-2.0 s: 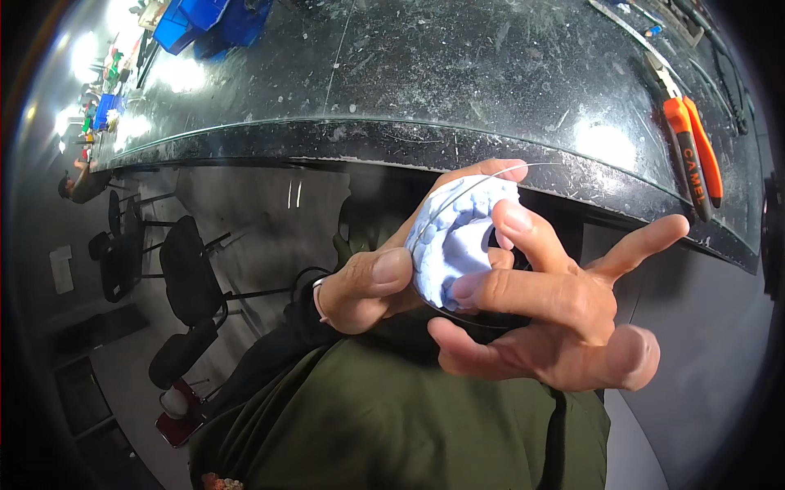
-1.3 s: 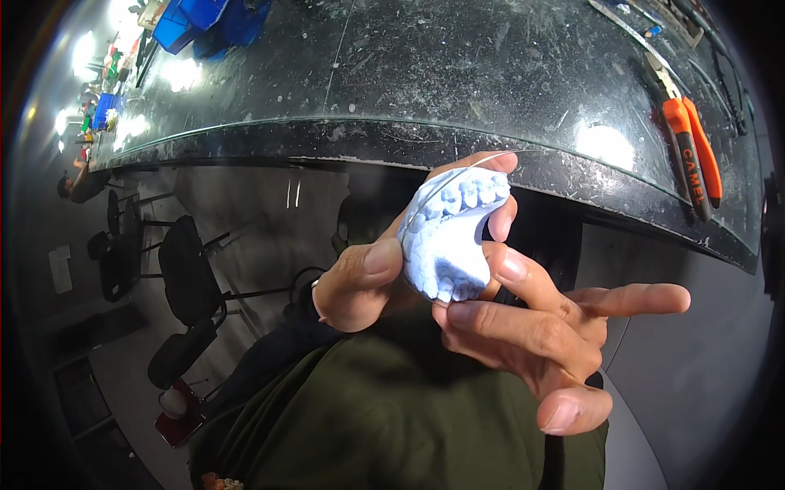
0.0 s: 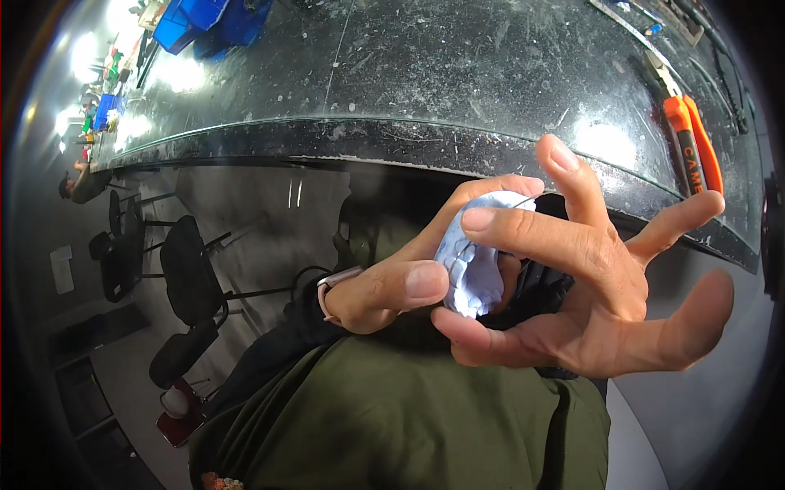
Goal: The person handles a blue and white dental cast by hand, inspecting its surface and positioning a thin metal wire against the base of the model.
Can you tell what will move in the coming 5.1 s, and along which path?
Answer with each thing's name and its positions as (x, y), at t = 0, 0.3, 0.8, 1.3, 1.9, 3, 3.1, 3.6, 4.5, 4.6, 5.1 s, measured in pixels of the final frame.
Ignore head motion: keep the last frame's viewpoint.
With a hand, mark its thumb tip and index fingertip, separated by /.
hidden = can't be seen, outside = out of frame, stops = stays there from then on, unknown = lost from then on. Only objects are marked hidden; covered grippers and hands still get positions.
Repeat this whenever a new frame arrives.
light blue dental cast: (475, 255) (463, 258) (468, 256) (468, 258) (446, 215) (475, 266) (475, 271) (493, 260) (442, 27) stops
thin curved metal wire: (455, 260) (439, 263) (440, 262) (441, 262) (407, 213) (460, 267) (461, 269) (490, 224) (600, 161) (603, 169) (570, 157)
left hand: (406, 287)/(528, 176) (422, 277)/(508, 192) (422, 279)/(510, 189) (391, 288)/(512, 206) (389, 213)/(478, 143) (433, 262)/(513, 214) (433, 268)/(521, 228) (449, 252)/(532, 267) (521, 84)/(508, 39) (554, 172)/(561, 119) (498, 179)/(517, 151)
right hand: (452, 272)/(726, 230) (448, 247)/(756, 248) (453, 257)/(736, 224) (437, 255)/(765, 257) (442, 278)/(651, 247) (448, 296)/(521, 191) (459, 295)/(503, 210) (547, 211)/(539, 202) (627, 170)/(642, 164) (623, 174)/(639, 166) (598, 148)/(614, 141)

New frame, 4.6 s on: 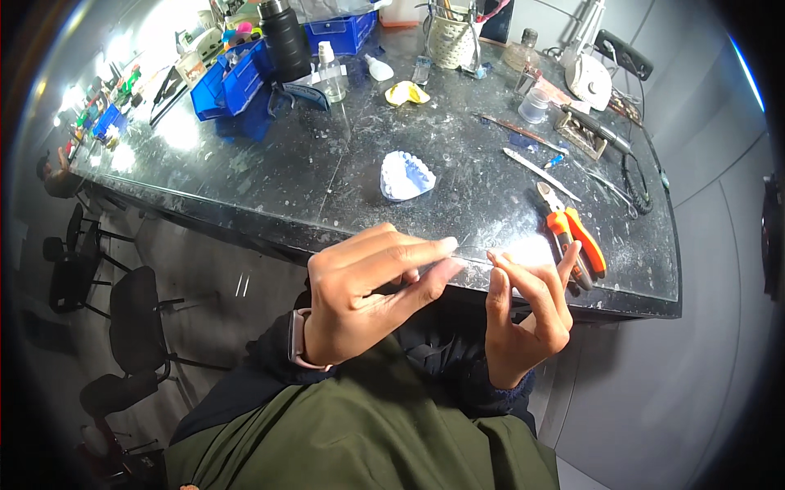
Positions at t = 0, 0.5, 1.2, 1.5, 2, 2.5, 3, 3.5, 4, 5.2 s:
thin curved metal wire: (475, 260) (461, 257) (451, 291) (432, 313) (430, 321) (424, 336) (423, 325) (421, 313) hidden (439, 302)
left hand: (445, 261)/(446, 237) (420, 269)/(429, 253) (429, 303)/(419, 303) (397, 306)/(397, 275) (439, 321)/(402, 328) (419, 352)/(394, 354) (441, 326)/(434, 311) (416, 327)/(378, 337) (447, 309)/(425, 309) (437, 284)/(445, 271)
right hand: (496, 264)/(500, 256) (484, 252)/(489, 246) (448, 293)/(486, 293) (451, 322)/(485, 314) (426, 335)/(459, 336) (405, 365)/(439, 357) (423, 307)/(445, 311) (409, 319)/(447, 316) (416, 367)/(415, 358) (388, 324)/(435, 236)

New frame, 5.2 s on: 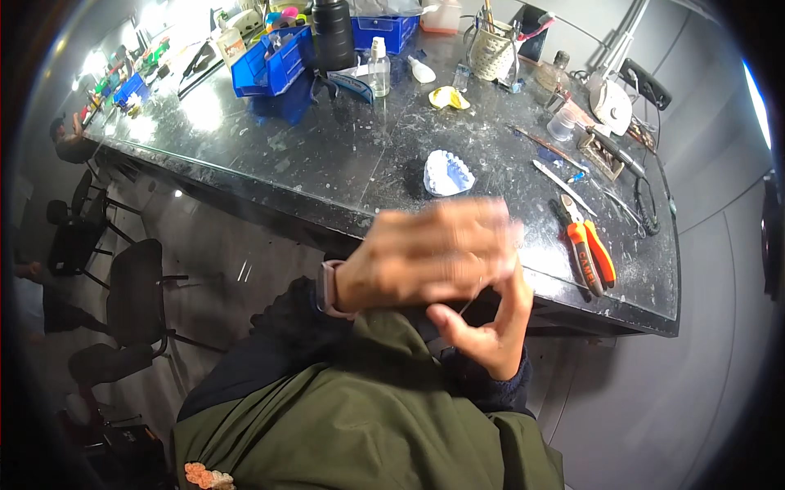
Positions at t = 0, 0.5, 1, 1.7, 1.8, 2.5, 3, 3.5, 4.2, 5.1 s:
light blue dental cast: (448, 174) (448, 174) (459, 192) (446, 266) (442, 266) (425, 274) (422, 277) (429, 286) (438, 293) (443, 298)
thin curved metal wire: (478, 290) (501, 239) (513, 245) (484, 244) (494, 238) (419, 267) (414, 271) (422, 280) (432, 285) (438, 292)
left hand: (481, 272)/(495, 258) (454, 187)/(453, 131) (456, 197)/(454, 168) (423, 234)/(463, 224) (426, 237)/(457, 219) (405, 248)/(449, 235) (408, 250)/(445, 237) (420, 264)/(450, 249) (428, 272)/(461, 260) (437, 277)/(463, 268)
right hand: (429, 308)/(480, 230) (468, 262)/(510, 216) (478, 307)/(514, 243) (470, 323)/(506, 240) (453, 310)/(507, 238) (422, 300)/(446, 242) (423, 303)/(440, 245) (421, 322)/(445, 252) (434, 310)/(451, 260) (433, 308)/(454, 268)

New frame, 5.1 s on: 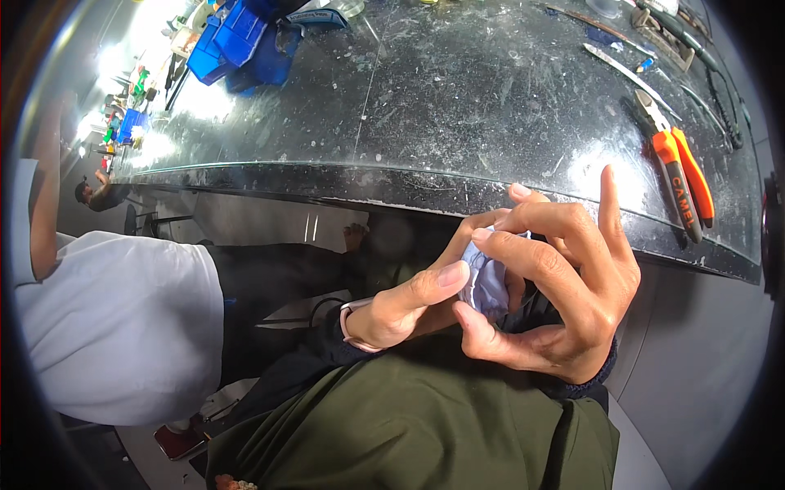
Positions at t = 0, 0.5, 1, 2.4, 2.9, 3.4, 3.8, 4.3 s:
light blue dental cast: (486, 274) (492, 279) (484, 266) (473, 248) (467, 247) (468, 265) (473, 269) (476, 278)
thin curved metal wire: (473, 272) (484, 273) (471, 260) (440, 241) (437, 238) (447, 257) (450, 262) (456, 269)
left hand: (462, 261)/(515, 216) (474, 274)/(526, 223) (446, 263)/(515, 208) (413, 249)/(492, 193) (407, 242)/(486, 194) (423, 249)/(478, 202) (427, 252)/(495, 212) (391, 265)/(490, 239)
right hand: (470, 295)/(492, 237) (477, 300)/(504, 244) (459, 318)/(508, 219) (458, 293)/(474, 262) (454, 282)/(469, 265) (430, 305)/(486, 219) (449, 281)/(489, 213) (445, 281)/(507, 190)

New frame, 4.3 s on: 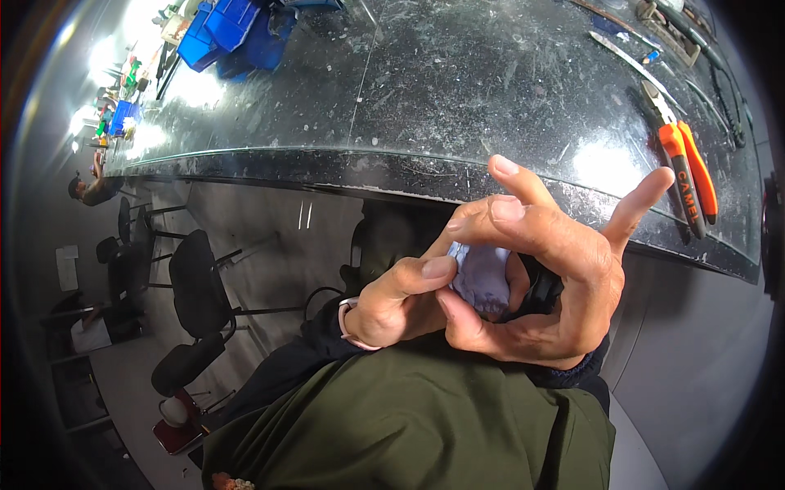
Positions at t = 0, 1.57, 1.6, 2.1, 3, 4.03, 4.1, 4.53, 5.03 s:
light blue dental cast: (480, 269) (447, 192) (433, 168) (433, 86) stops
thin curved metal wire: (460, 261) (530, 170) (542, 168) (576, 172) (568, 211) (529, 260) (530, 270) (485, 234) (418, 216)
left hand: (389, 256)/(496, 229) (442, 235)/(471, 122) (449, 225)/(446, 100) (503, 107)/(404, 9) (518, 219)/(535, 240) (487, 243)/(484, 256) (503, 260)/(487, 281) (468, 251)/(450, 233) (397, 240)/(375, 234)
right hand: (447, 273)/(521, 177) (574, 170)/(603, 139) (582, 165)/(617, 141) (594, 191)/(626, 155) (554, 234)/(630, 235) (512, 246)/(560, 282) (508, 252)/(560, 287) (510, 219)/(546, 245) (438, 213)/(455, 221)

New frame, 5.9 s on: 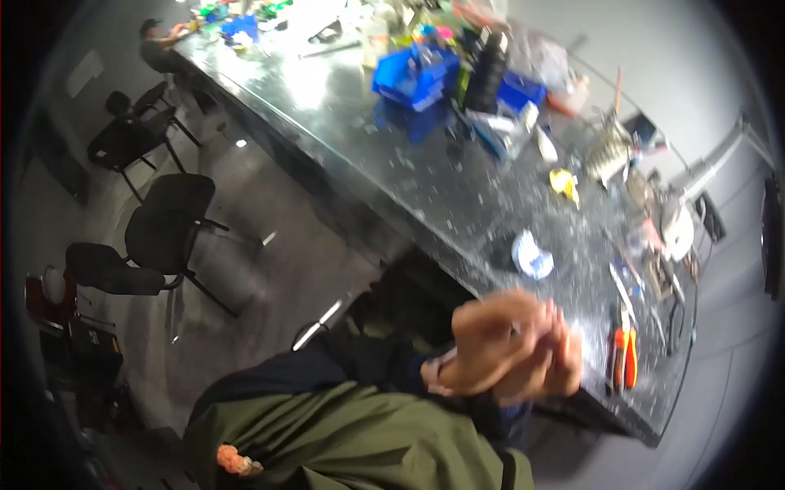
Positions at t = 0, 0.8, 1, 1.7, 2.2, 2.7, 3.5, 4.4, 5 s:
light blue dental cast: (531, 255) (531, 255) (531, 255) (531, 255) (531, 255) (531, 255) (531, 255) (530, 323) (523, 342)
thin curved metal wire: hidden hidden (556, 339) (563, 345) (561, 327) (559, 324) (592, 337) (593, 360) (516, 335)
left hand: (551, 314)/(543, 322) (575, 354)/(580, 338) (552, 340)/(556, 323) (556, 344)/(555, 344) (550, 318)/(550, 320) (546, 315)/(545, 318) (530, 260)/(527, 198) (507, 354)/(536, 274) (520, 317)/(526, 297)
right hand: (546, 320)/(553, 326) (557, 395)/(563, 386) (539, 352)/(573, 346) (552, 351)/(571, 361) (553, 332)/(581, 332) (550, 333)/(576, 329) (564, 350)/(599, 299) (583, 432)/(561, 331) (503, 368)/(544, 318)

